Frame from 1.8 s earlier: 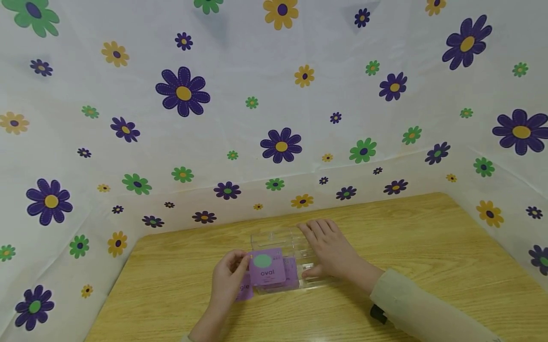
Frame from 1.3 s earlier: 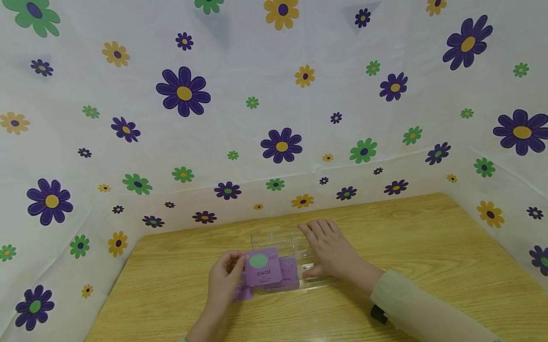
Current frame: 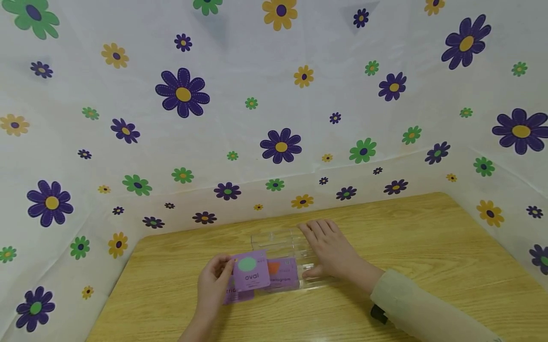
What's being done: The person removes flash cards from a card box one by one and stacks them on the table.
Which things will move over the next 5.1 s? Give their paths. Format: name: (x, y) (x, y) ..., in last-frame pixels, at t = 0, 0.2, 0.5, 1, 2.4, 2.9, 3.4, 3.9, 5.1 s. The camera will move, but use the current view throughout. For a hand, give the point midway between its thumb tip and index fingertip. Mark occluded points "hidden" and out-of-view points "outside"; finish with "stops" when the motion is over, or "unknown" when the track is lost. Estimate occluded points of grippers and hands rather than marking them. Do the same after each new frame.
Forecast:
purple oval flash card: (251, 271) (248, 271) (246, 272) (239, 274) (231, 279) (232, 281) (234, 284) stops
left hand: (228, 254) (225, 254) (223, 254) (216, 256) (209, 261) (211, 263) (213, 265) stops

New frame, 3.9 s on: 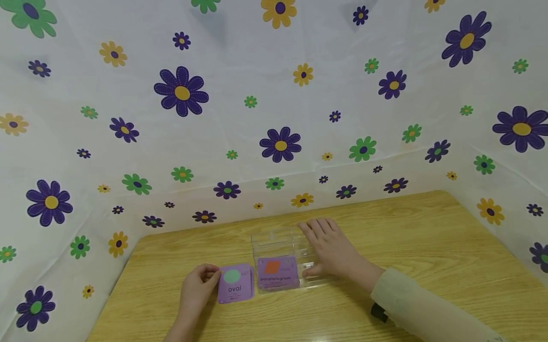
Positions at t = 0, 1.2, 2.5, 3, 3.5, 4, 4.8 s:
left hand: (214, 266) (215, 266) (215, 265) (214, 263) (218, 261) (224, 260) (230, 260)

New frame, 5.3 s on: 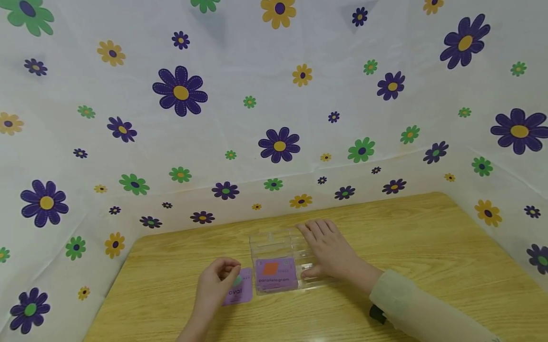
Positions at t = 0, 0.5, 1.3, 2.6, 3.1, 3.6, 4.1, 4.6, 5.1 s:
left hand: (234, 261) (237, 260) (244, 256) (249, 255) stops

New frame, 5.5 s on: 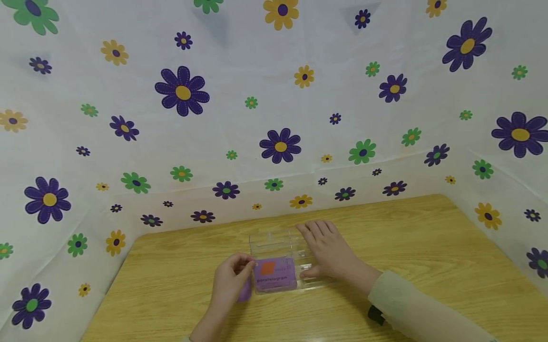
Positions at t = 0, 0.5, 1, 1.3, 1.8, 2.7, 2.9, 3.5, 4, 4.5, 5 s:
purple parallelogram flash card: (272, 274) (272, 272) (271, 271) (271, 269) (271, 270) (268, 268) (266, 269) (261, 271) (257, 271) (255, 272) (250, 274)
left hand: (248, 256) (247, 255) (247, 254) (247, 253) (248, 253) (245, 250) (244, 251) (239, 251) (235, 252) (232, 253) (227, 254)

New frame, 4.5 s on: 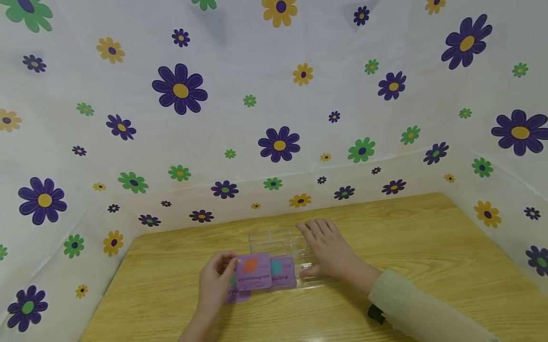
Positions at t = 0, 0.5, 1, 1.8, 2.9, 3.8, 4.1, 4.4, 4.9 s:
purple parallelogram flash card: (254, 272) (249, 273) (243, 273) (234, 276) (229, 279) stops
left hand: (231, 252) (227, 253) (221, 253) (212, 255) (206, 258) (208, 261) stops

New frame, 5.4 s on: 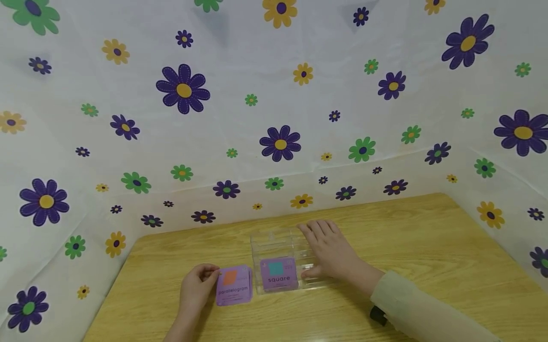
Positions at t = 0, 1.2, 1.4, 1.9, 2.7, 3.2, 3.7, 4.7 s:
left hand: (213, 265) (212, 261) (212, 261) (213, 259) (213, 257) (217, 256) (220, 256) (227, 256)

